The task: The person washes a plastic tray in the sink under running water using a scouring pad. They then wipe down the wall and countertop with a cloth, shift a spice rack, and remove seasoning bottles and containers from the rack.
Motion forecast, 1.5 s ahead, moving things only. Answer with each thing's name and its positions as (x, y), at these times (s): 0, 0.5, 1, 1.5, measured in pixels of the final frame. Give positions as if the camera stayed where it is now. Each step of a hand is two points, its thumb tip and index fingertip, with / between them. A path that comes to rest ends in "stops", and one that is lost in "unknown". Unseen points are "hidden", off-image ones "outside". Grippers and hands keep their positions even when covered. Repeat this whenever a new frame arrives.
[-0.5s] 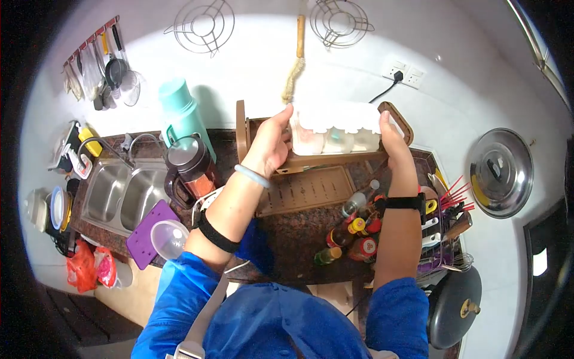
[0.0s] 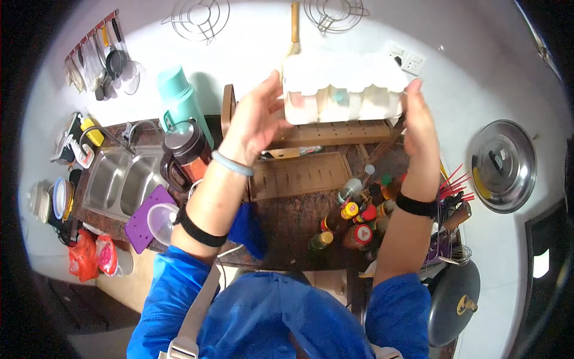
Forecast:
white three-compartment seasoning box: (343, 88) (261, 210) (212, 269) (205, 256)
left hand: (274, 71)/(295, 81) (211, 226)/(202, 192) (189, 290)/(193, 273) (189, 286)/(191, 273)
right hand: (417, 80)/(398, 84) (336, 218)/(329, 203) (257, 250)/(244, 249) (262, 226)/(268, 217)

